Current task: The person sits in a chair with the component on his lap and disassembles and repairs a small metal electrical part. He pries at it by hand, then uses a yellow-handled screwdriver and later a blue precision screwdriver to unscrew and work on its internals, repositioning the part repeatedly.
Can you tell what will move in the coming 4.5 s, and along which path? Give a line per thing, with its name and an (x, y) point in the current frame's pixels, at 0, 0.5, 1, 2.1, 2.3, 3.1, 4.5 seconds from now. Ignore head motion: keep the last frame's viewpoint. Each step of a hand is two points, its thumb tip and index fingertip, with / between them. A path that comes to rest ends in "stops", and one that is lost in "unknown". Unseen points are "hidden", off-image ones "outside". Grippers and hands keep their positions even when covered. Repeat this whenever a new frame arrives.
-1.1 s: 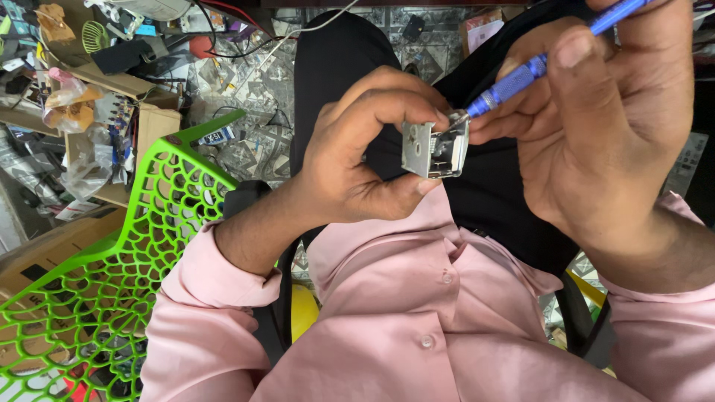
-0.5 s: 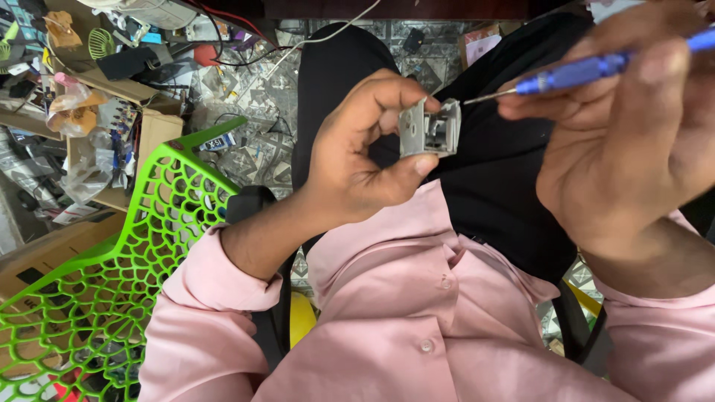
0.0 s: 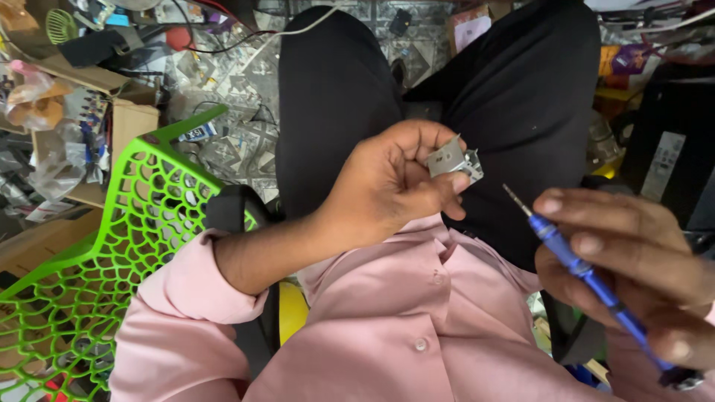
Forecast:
small metal electrical part: (455, 162) (459, 178) (458, 176) (461, 157) (461, 159) (458, 157) (457, 146)
blue precision screwdriver: (592, 280) (553, 292) (539, 285) (481, 264) (479, 270) (478, 264) (476, 251)
left hand: (458, 184)/(461, 151) (464, 208)/(466, 169) (464, 205)/(465, 164) (465, 189)/(454, 137) (463, 191)/(453, 139) (459, 186)/(451, 137) (459, 178)/(449, 132)
right hand: (637, 306)/(593, 241) (517, 289)/(543, 245) (505, 263)/(529, 234) (472, 273)/(462, 350) (465, 300)/(470, 366) (462, 322)/(463, 373) (449, 283)/(447, 325)

